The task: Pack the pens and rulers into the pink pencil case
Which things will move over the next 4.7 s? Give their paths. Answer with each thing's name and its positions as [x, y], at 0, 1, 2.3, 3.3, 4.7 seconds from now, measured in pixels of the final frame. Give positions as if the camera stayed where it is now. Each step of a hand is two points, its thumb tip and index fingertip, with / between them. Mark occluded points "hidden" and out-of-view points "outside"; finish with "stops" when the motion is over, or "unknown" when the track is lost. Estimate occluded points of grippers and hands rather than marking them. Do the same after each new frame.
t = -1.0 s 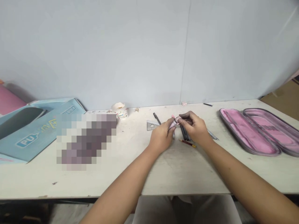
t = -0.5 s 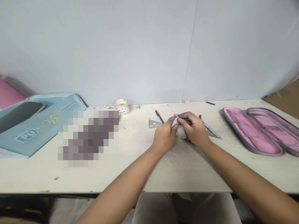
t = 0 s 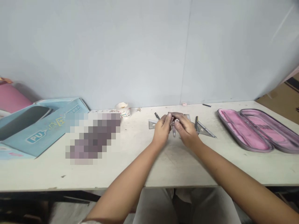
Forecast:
thick pale lilac marker: [172, 121] [156, 120] [221, 104] hidden [275, 126]
left hand: [170, 115]/[172, 122] [150, 110]/[159, 115] [220, 104]/[222, 105] [244, 131]/[239, 129] [228, 113]/[228, 109]
right hand: [176, 122]/[169, 115] [174, 122]/[169, 127] [222, 114]/[216, 113] [258, 123]/[253, 121] [235, 119]/[233, 116]

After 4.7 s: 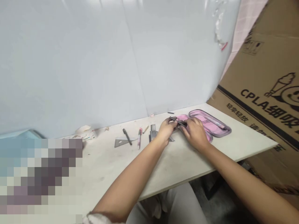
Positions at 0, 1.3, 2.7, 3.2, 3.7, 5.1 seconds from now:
slim pen with pink cap: [140, 138] hidden [140, 132] [139, 128] [143, 128] [140, 139]
left hand: [178, 122]/[179, 119] [152, 134]/[149, 130] [137, 125]/[137, 125] [133, 126]/[132, 126] [137, 129]/[136, 128] [139, 130]/[137, 129]
right hand: [183, 126]/[183, 124] [168, 131]/[168, 129] [152, 123]/[153, 126] [145, 128]/[149, 132] [149, 125]/[152, 127] [147, 124]/[148, 123]

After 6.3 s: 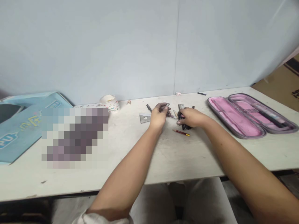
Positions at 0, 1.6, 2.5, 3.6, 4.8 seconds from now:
slim pen with pink cap: [169, 114] [169, 110] [171, 109] [174, 109] [176, 107]
short dark blue tube: [180, 119] [171, 101] [168, 100] hidden hidden
right hand: [178, 123]/[180, 117] [189, 99]/[185, 93] [175, 110]/[175, 108] [182, 104]/[182, 105] [183, 101]/[188, 112]

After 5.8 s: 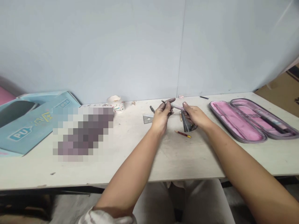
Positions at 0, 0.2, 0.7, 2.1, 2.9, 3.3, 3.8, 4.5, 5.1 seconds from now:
slim pen with pink cap: [175, 106] [173, 106] [187, 112] [182, 107] [188, 98] [251, 93] hidden hidden hidden
short thin black stick: [204, 98] [204, 98] [204, 98] [204, 98] [204, 98] [204, 98] [204, 98] [215, 89] hidden
left hand: [170, 103]/[175, 101] [174, 106]/[177, 106] [184, 118]/[181, 117] [176, 114]/[174, 113] unknown
right hand: [183, 104]/[185, 116] [182, 105]/[184, 110] [197, 94]/[203, 96] [189, 101]/[190, 100] [189, 100]/[185, 101] [253, 98]/[253, 99] [235, 99]/[241, 102] [217, 92]/[219, 92] [260, 120]/[265, 120]

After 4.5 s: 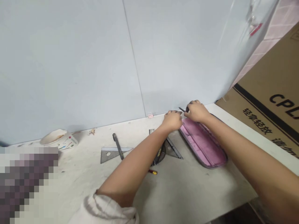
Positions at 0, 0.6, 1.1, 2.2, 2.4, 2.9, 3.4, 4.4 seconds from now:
short red pencil with yellow end: [151, 171] [151, 171] [151, 171] [172, 132] [174, 130] [171, 132] [148, 155] [146, 158]
small pink and white sharpener: [150, 116] [150, 116] [150, 116] [150, 117] [151, 119] [155, 123] [145, 148] [145, 154]
left hand: [181, 118]/[182, 113] [222, 154]/[220, 146] [145, 151]/[149, 148] [148, 118]/[146, 119] [151, 117]/[150, 114] [159, 125]/[159, 122] [138, 159]/[145, 152] [137, 167]/[142, 159]
right hand: [185, 113]/[187, 112] [226, 140]/[229, 138] [159, 165]/[162, 159] [171, 135]/[172, 133] [173, 133]/[174, 133] [171, 134]/[171, 134] [152, 160]/[148, 158] [146, 160]/[146, 164]

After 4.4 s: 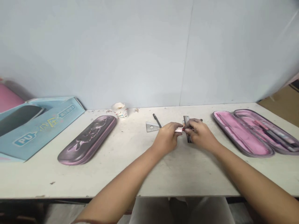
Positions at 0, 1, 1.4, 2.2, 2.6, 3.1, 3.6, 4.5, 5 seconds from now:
short red pencil with yellow end: [186, 128] [185, 131] [182, 130] [183, 130] [181, 129] [186, 126] [191, 119] [186, 121] [187, 119]
small pink and white sharpener: [178, 130] [178, 131] [174, 129] [176, 129] [173, 128] [170, 126] [171, 125] [179, 131] [179, 129]
left hand: [179, 133]/[183, 128] [178, 135]/[182, 131] [177, 132]/[179, 128] [177, 133]/[181, 130] [176, 132]/[178, 128] [173, 129]/[174, 125] [174, 129]/[174, 125] [183, 136]/[185, 131] [185, 134]/[187, 130]
right hand: [186, 129]/[186, 133] [182, 129]/[184, 138] [184, 131]/[184, 135] [180, 128]/[183, 138] [182, 130]/[180, 130] [188, 126]/[187, 128] [190, 123]/[190, 119] [186, 124]/[183, 118] [188, 122]/[184, 114]

